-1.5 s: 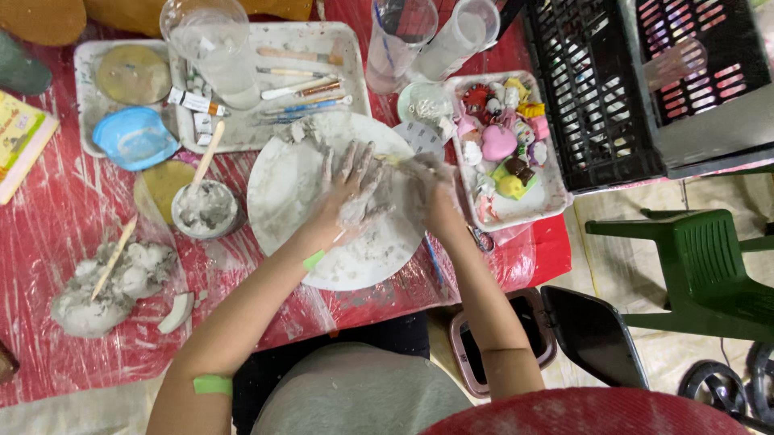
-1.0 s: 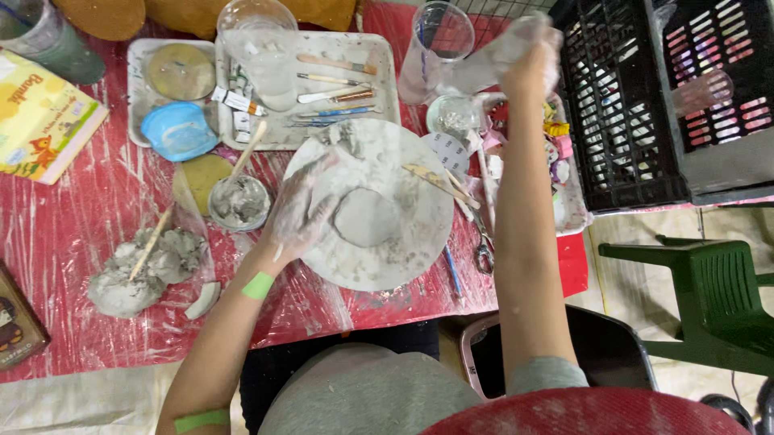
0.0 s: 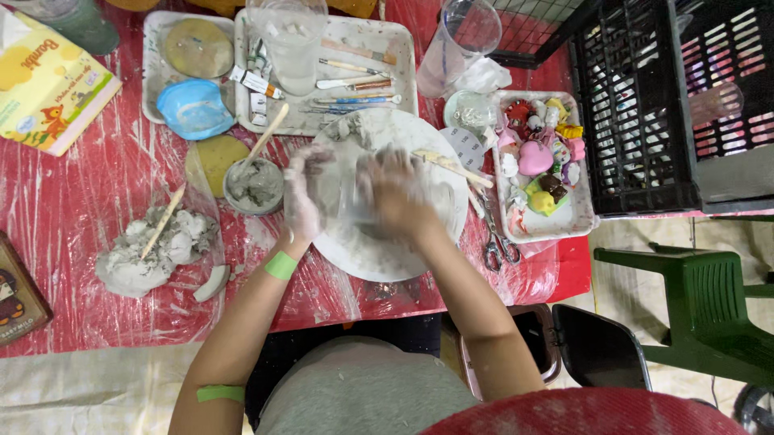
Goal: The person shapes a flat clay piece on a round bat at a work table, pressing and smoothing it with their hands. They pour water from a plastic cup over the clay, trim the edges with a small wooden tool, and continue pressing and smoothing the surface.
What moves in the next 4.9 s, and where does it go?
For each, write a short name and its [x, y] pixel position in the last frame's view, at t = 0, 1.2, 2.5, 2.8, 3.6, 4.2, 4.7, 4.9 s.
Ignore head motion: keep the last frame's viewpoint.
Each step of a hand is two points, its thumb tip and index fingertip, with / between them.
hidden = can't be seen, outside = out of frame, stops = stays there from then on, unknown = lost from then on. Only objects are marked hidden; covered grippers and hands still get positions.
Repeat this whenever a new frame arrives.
clear plastic bottle with label: [377, 191] [382, 242] [393, 169] [398, 234] [567, 104] [511, 72] [514, 82] [517, 85]
left hand: [282, 167]/[324, 142] [292, 210]/[321, 158] [298, 224]/[316, 160] [305, 216]/[327, 167] [321, 212]/[333, 177] [342, 217]/[343, 185] [348, 206]/[339, 175] [356, 234]/[344, 181]
right hand: [354, 190]/[357, 159] [358, 273]/[359, 232] [383, 179]/[386, 147] [386, 268]/[397, 228] [533, 131]/[550, 76] [504, 80]/[479, 31] [502, 119]/[549, 78] [482, 178]/[496, 157]

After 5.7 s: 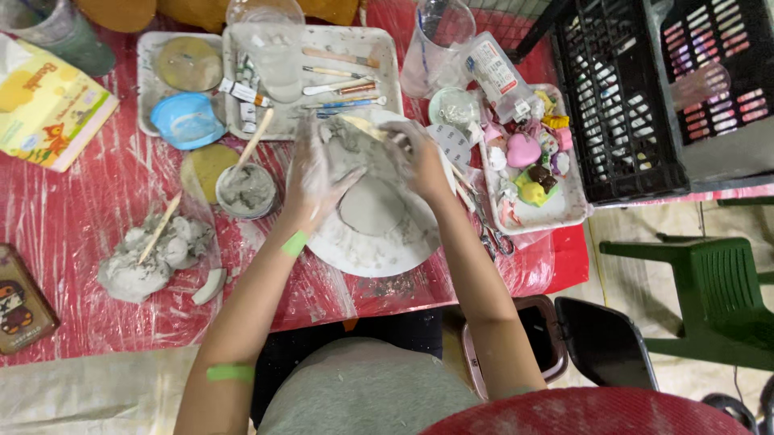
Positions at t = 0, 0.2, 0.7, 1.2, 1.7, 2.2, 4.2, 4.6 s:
wooden clay modeling knife: [373, 132] [367, 105] [375, 116] [383, 117] [409, 154] [385, 206] [410, 256] [392, 235]
small clump of gray clay scraps: [339, 135] [347, 137] [194, 227] [165, 237] hidden hidden hidden hidden
left hand: [368, 164]/[313, 105] [373, 144]/[353, 95] [234, 203]/[219, 186] [235, 246]/[182, 215] [216, 252]/[198, 236] [408, 218]/[403, 212] [314, 244]/[313, 205] [356, 246]/[344, 207]
right hand: [385, 142]/[384, 124] [377, 111]/[378, 93] [397, 120]/[398, 106] [408, 124]/[408, 110] [432, 153]/[425, 141] [414, 217]/[411, 215] [444, 262]/[441, 254] [428, 261]/[416, 247]

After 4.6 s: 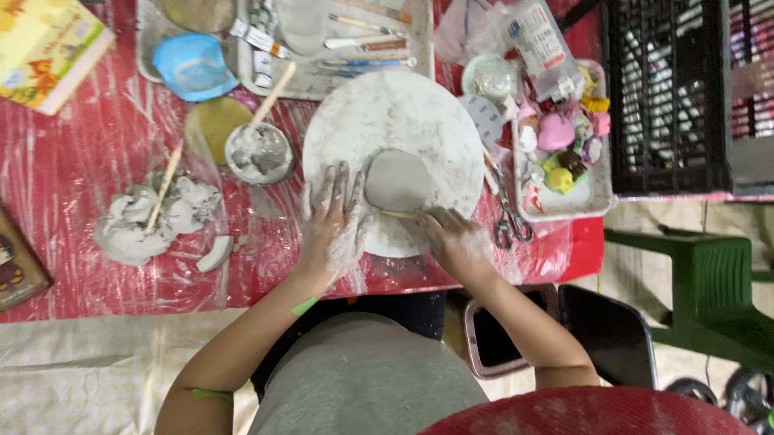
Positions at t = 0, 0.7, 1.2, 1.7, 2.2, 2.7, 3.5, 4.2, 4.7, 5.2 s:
wooden clay modeling knife: [410, 215] [403, 245] [418, 205] [433, 166] [479, 155] [449, 162] [468, 161] [412, 218] [405, 219] [403, 223]
left hand: [365, 220]/[355, 177] [358, 205]/[349, 163] [374, 213]/[361, 166] [397, 225]/[380, 172] [397, 219]/[378, 144] [424, 197]/[423, 139] [453, 160]/[456, 107] [385, 180]/[394, 139] [384, 182]/[392, 144] [390, 191]/[397, 152]
right hand: [437, 241]/[426, 226] [428, 249]/[419, 238] [417, 239]/[411, 228] [450, 183]/[431, 163] [452, 171]/[445, 169] [458, 174]/[456, 161] [466, 175]/[458, 170] [445, 225]/[423, 211] [428, 236]/[408, 216] [424, 242]/[419, 222]

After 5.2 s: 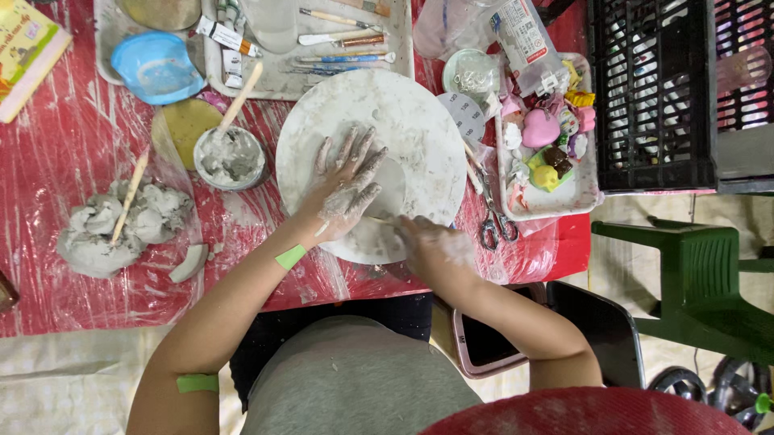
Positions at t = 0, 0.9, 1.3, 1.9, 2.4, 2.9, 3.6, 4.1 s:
wooden clay modeling knife: [389, 221] [435, 130] [432, 132] [426, 126] [436, 128] [440, 154] [414, 233] [392, 208]
left hand: [375, 189]/[381, 149] [385, 213]/[390, 150] [354, 218]/[363, 154] [332, 185]/[337, 146] [279, 182]/[270, 167] [179, 241]/[84, 189] [343, 223]/[329, 174] [371, 250]/[344, 177]
right hand: [411, 240]/[405, 220] [440, 146]/[442, 137] [438, 146]/[440, 138] [434, 140]/[436, 129] [439, 142]/[441, 130] [449, 168]/[448, 157] [439, 235]/[423, 225] [428, 228]/[409, 214]

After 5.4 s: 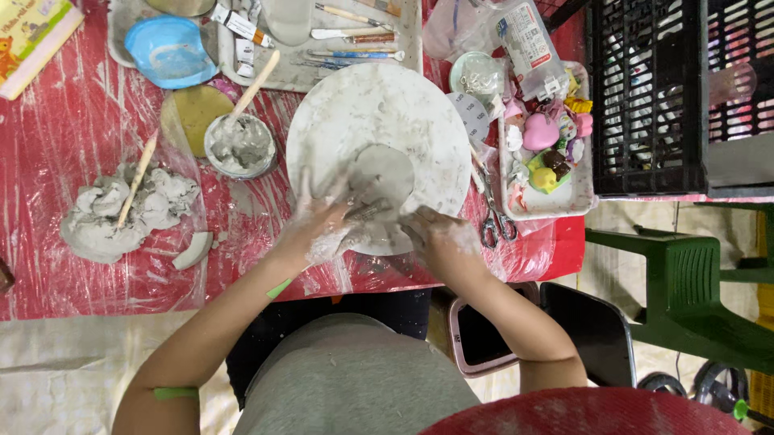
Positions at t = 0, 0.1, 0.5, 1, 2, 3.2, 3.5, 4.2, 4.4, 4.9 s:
wooden clay modeling knife: [393, 221] [398, 223] [406, 205] [382, 218] [422, 231] [452, 207] [470, 191] [375, 105] [392, 125] [427, 159]
flat gray clay disc: [382, 176] [382, 176] [382, 176] [382, 176] [398, 172] [372, 159] stops
left hand: [340, 196]/[310, 155] [358, 234]/[386, 203] [349, 183]/[358, 134] [360, 230]/[382, 179] [387, 212]/[386, 162] [368, 210]/[379, 180] [357, 182]/[350, 138] [365, 185]/[347, 123] [366, 182]/[351, 120] [376, 183]/[355, 112]
right hand: [408, 234]/[403, 220] [417, 225]/[414, 219] [430, 225]/[415, 209] [406, 244]/[396, 218] [432, 232]/[429, 225] [473, 212]/[471, 209] [479, 196]/[485, 190] [390, 108]/[381, 94] [412, 135]/[408, 123] [438, 167]/[439, 157]

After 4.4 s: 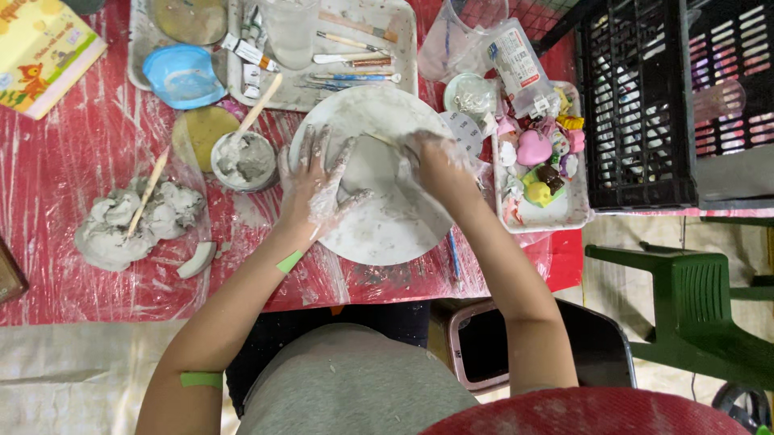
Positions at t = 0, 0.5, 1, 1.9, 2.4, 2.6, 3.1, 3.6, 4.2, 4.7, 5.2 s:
wooden clay modeling knife: [392, 143] [426, 174] [410, 171] [380, 166] [373, 148] [384, 184] [385, 156] [368, 143] [361, 143] [424, 166] [421, 163]
left hand: [367, 197]/[352, 137] [376, 197]/[356, 130] [354, 173]/[346, 128] [355, 170]/[351, 131] [349, 160]/[345, 116] [351, 161]/[355, 127] [343, 161]/[347, 127] [323, 157]/[329, 110] [331, 145]/[335, 108] [345, 177]/[348, 125] [382, 251]/[358, 189]
right hand: [412, 152]/[407, 140] [437, 183]/[438, 173] [398, 151]/[381, 133] [401, 192]/[385, 171] [390, 164]/[377, 148] [409, 217]/[393, 181] [413, 187]/[396, 165] [394, 157]/[380, 142] [399, 151]/[372, 139] [432, 170]/[428, 164] [437, 179]/[433, 165]

